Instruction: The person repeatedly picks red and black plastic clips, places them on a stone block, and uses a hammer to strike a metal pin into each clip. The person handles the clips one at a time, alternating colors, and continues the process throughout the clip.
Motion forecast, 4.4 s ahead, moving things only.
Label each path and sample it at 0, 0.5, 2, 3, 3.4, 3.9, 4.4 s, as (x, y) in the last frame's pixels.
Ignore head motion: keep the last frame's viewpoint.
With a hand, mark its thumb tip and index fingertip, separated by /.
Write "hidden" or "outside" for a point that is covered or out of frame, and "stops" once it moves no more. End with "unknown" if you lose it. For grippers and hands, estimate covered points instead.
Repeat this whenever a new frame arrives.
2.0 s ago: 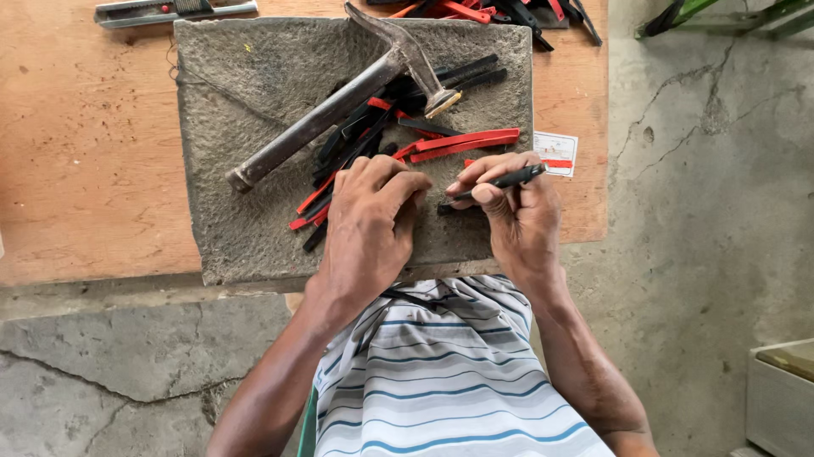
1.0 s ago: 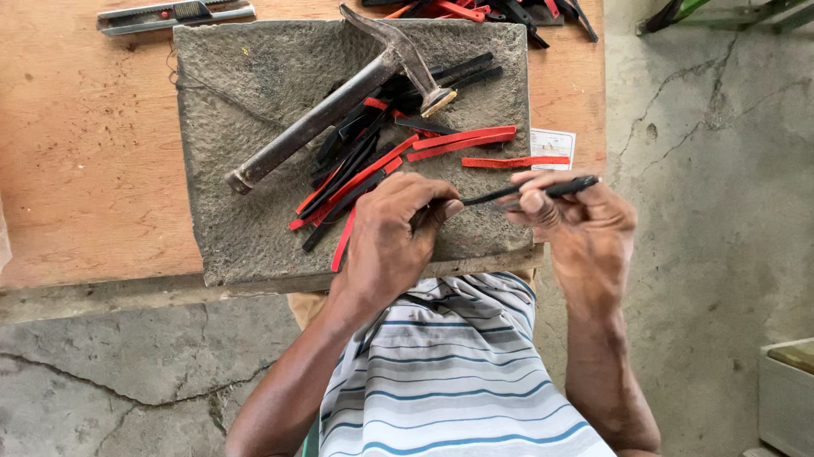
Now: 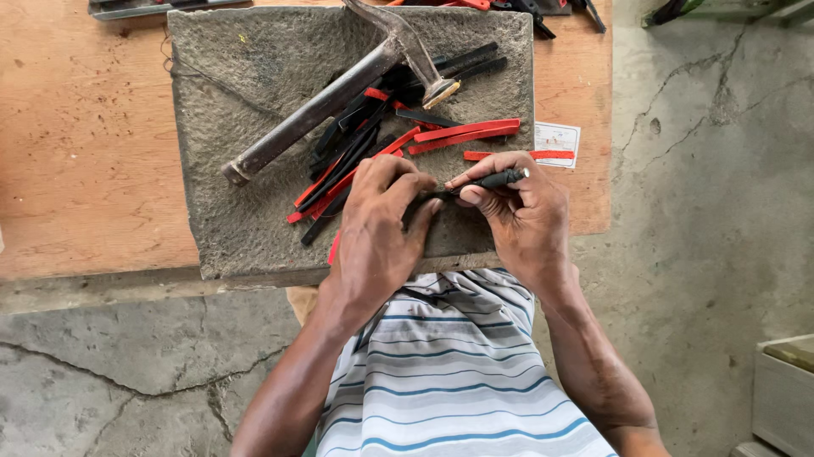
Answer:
metal hammer: (341, 91) (341, 91) (331, 93) (346, 192) (360, 164) (319, 100) (323, 97)
black-handled metal punch: (490, 183) (482, 186) (455, 183) hidden hidden (459, 188) (470, 181)
black plastic strip: (460, 196) (468, 191) (496, 177) (504, 177) (504, 177) (508, 172) (506, 169)
left hand: (437, 205)/(432, 184) (419, 235)/(428, 200) (294, 131)/(289, 134) (311, 185)/(373, 127) (296, 200)/(339, 132) (316, 125)/(329, 97) (424, 239)/(433, 204)
right hand: (462, 188)/(470, 176) (453, 192)/(466, 181) (430, 195)/(432, 182) (425, 195)/(423, 180) (425, 203)/(432, 204) (443, 201)/(444, 187) (445, 189)/(453, 180)

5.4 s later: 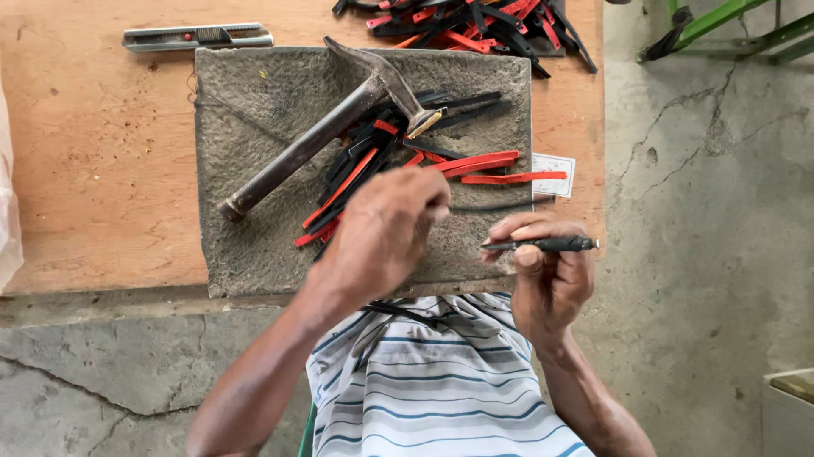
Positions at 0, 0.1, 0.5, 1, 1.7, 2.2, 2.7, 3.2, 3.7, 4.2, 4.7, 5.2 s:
metal hammer: (331, 126) (331, 126) (331, 126) (331, 126) (331, 126) (331, 126) (331, 126) (328, 121) (327, 124) (375, 144) (304, 100) (345, 123)
black-handled metal punch: (541, 244) (534, 241) (534, 233) (524, 211) (490, 209) (482, 211) (475, 211) (461, 213) (457, 216) (451, 207) (452, 209) (454, 215)
red plastic strip: (514, 178) (514, 178) (514, 178) (474, 216) (449, 217) (444, 216) (441, 216) (433, 219) (430, 224) (516, 209) (516, 211) (429, 224)
left hand: (432, 204)/(434, 204) (429, 154)/(428, 163) (457, 194)/(470, 188) (444, 214)/(444, 208) (438, 227)/(433, 209) (427, 243)/(433, 220) (425, 245)/(431, 221) (325, 156)/(302, 127) (310, 144)/(299, 119) (299, 177)/(294, 70) (269, 179)/(265, 86) (337, 140)/(335, 101)
right hand: (525, 254)/(525, 232) (520, 249)/(515, 232) (520, 236)/(518, 223) (500, 218)/(505, 207) (465, 216)/(473, 201) (460, 218)/(464, 204) (451, 217)/(454, 206) (443, 217)/(441, 209) (434, 225)/(432, 213) (433, 219)/(433, 214) (434, 221)/(434, 217) (437, 228)/(435, 214)

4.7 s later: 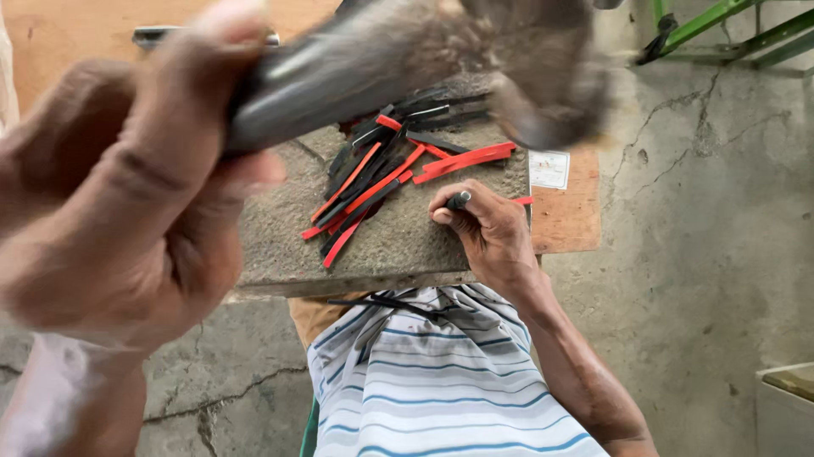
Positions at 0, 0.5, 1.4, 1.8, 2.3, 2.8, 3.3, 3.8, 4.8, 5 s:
metal hammer: (331, 79) (354, 118) (347, 116) stops
black-handled metal punch: (457, 201) (460, 206) (491, 178) (457, 214) (461, 188) (532, 164) (590, 177) (511, 201) (494, 195) (491, 195)
red plastic strip: (519, 201) (436, 214) (452, 210) (452, 203) (452, 194) (494, 180) (504, 210) (467, 208) (458, 207) (455, 207)
left hand: (300, 147)/(302, 59) (348, 132)/(347, 95) (441, 221)/(440, 205) (430, 216)/(436, 198) (440, 204)/(436, 187) (482, 217)/(481, 185) (483, 218)/(493, 196) (453, 214)/(460, 176) (433, 221)/(435, 184) (431, 220)/(434, 186)
right hand: (439, 213)/(440, 209) (443, 218)/(441, 204) (476, 177)/(473, 174) (465, 237)/(457, 211) (455, 210)/(462, 196) (531, 174)/(520, 165) (584, 179)/(568, 179) (488, 209)/(493, 195) (472, 203)/(478, 189) (468, 204)/(475, 190)

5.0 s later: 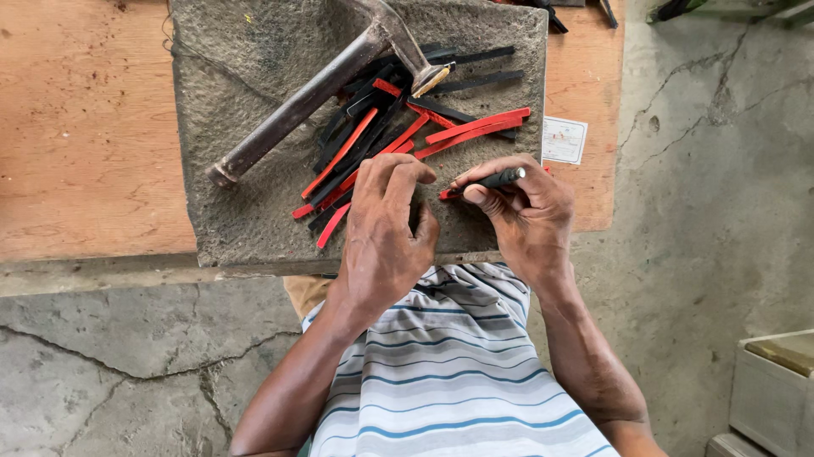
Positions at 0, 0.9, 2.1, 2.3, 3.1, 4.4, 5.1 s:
metal hammer: (324, 83) (318, 82) (334, 188) (321, 83) (321, 90) stops
black-handled metal punch: (491, 182) (470, 191) (463, 192) (462, 190) (485, 184) (538, 190) (535, 183)
red plastic strip: (450, 194) (437, 198) (508, 169) (506, 168) (500, 185) hidden hidden
red plastic strip: (478, 123) (478, 123) (478, 123) (478, 123) (478, 123) (478, 123) (475, 197)
left hand: (423, 209)/(426, 171) (317, 115)/(294, 86) (343, 165)/(514, 85) (283, 180)/(369, 74) (428, 206)/(432, 189) (446, 138)/(442, 142) (431, 203)/(440, 186)
right hand: (465, 191)/(474, 175) (446, 195)/(454, 186) (440, 201)/(440, 192) (444, 202)/(444, 194) (458, 194)/(460, 182) (518, 197)/(520, 180) (511, 188)/(511, 179)

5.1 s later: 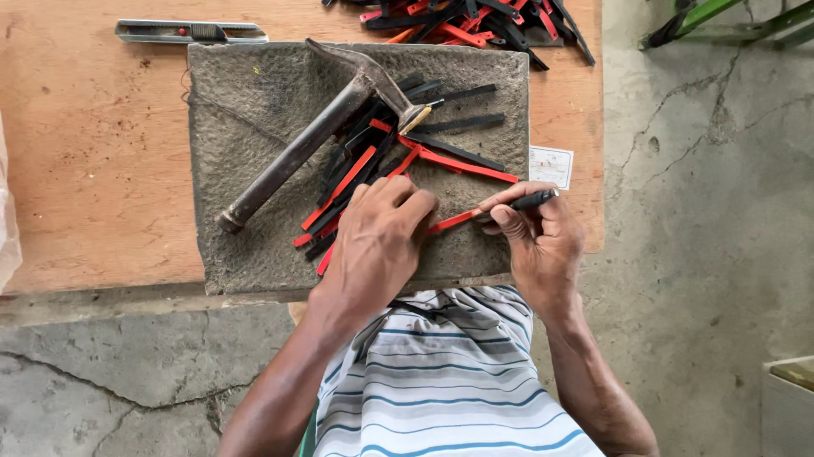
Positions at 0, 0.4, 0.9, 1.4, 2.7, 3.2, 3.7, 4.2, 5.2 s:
metal hammer: (320, 128) (320, 128) (320, 128) (320, 128) (307, 132) (324, 217) (308, 194) (365, 133) (367, 129)
black-handled metal punch: (519, 204) (514, 205) (486, 204) (480, 204) (455, 212) (451, 213) (447, 215) (461, 212) (572, 189)
red plastic strip: (460, 218) (468, 207) (440, 217) (435, 216) (506, 211) (506, 214) (502, 217) (472, 238) (473, 210)
left hand: (422, 225)/(429, 208) (438, 238)/(433, 225) (432, 231)/(429, 213) (426, 244)/(430, 226) (297, 158)/(280, 133) (310, 211)/(373, 165) (305, 217)/(368, 155) (355, 152)/(372, 104) (443, 212)/(468, 195)
right hand: (496, 209)/(497, 201) (493, 212)/(496, 201) (459, 214)/(467, 201) (452, 212)/(457, 200) (430, 224)/(434, 208) (427, 225)/(428, 221) (428, 225)/(431, 220) (433, 223)/(436, 214) (552, 191)/(548, 182)

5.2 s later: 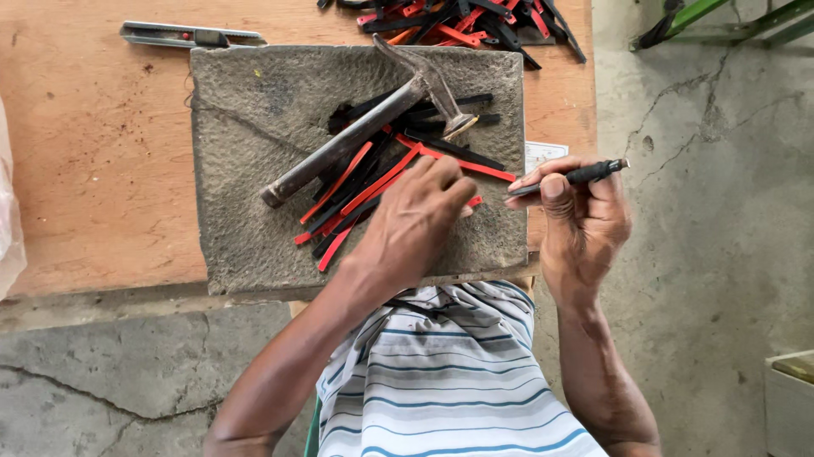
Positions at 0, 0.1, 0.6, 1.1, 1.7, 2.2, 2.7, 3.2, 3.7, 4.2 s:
metal hammer: (366, 127) (366, 127) (366, 127) (366, 127) (366, 127) (366, 127) (364, 122) (358, 96) (303, 100) (317, 129)
black-handled metal punch: (568, 179) (577, 182) (552, 202) (481, 202) (483, 195) (473, 200) (454, 198) stops
red plastic strip: (472, 202) (463, 204) (478, 206) (445, 211) (445, 210) (439, 209) hidden hidden hidden hidden
left hand: (442, 207)/(466, 189) (452, 214)/(462, 184) (467, 218)/(465, 184) (438, 222)/(438, 205) (426, 228)/(429, 208) (425, 228)/(427, 205) (374, 145)/(363, 134) (353, 117)/(341, 94) (307, 158)/(332, 70) (326, 180)/(359, 78)
right hand: (549, 180)/(545, 173) (557, 183)/(553, 173) (530, 209)/(531, 195) (455, 214)/(461, 201) (458, 204)/(460, 195) (443, 207)/(451, 195) (432, 209)/(440, 196) (429, 209)/(433, 199) (435, 212)/(439, 203) (434, 214)/(439, 207)

